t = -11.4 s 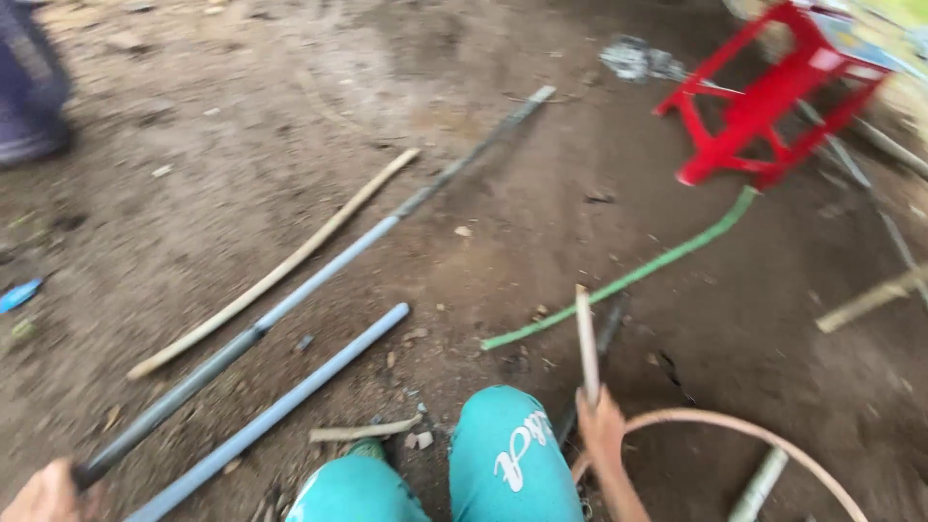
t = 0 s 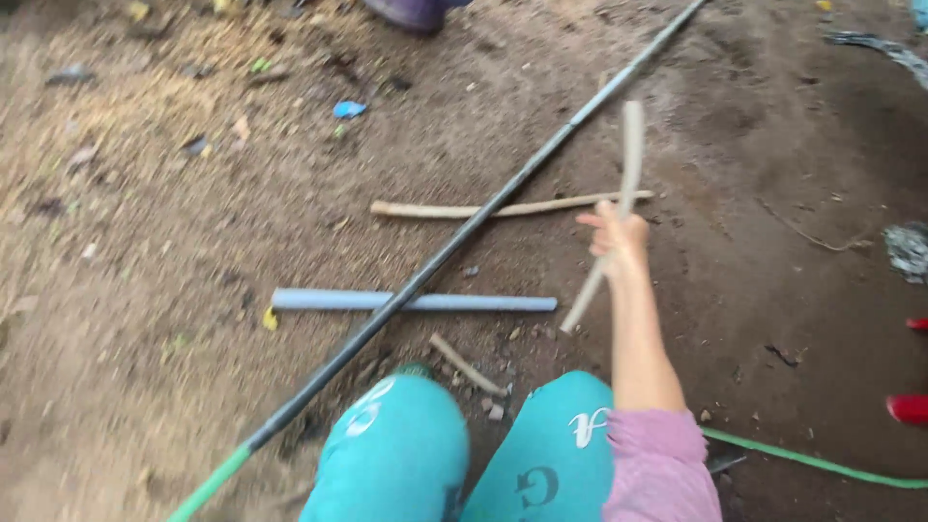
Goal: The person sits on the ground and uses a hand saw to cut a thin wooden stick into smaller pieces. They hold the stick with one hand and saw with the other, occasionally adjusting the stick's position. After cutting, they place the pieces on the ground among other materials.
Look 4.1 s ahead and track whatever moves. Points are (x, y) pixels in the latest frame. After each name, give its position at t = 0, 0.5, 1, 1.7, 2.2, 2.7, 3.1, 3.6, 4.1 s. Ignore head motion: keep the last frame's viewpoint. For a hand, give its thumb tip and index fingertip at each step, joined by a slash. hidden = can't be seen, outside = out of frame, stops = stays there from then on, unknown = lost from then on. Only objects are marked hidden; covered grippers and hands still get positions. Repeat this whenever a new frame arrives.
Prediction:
long dark grey pole with green end: hidden (419, 275) (450, 237) (489, 211) (486, 215) (466, 240) (476, 231) (485, 228) (486, 216)
short pale wooden stick: (624, 218) (539, 278) (512, 332) (481, 327) (478, 326) (704, 423) outside (641, 478) hidden
light blue plastic pipe: (415, 302) (415, 302) (415, 302) (415, 302) (414, 310) (652, 378) (634, 471) (590, 397) (590, 397)
right hand: (603, 203)/(603, 209) (552, 306)/(557, 291) (523, 334)/(514, 321) (486, 315)/(480, 302) (487, 315)/(481, 309) (699, 422)/(689, 391) outside (646, 505)/(663, 500) (574, 279)/(584, 277)

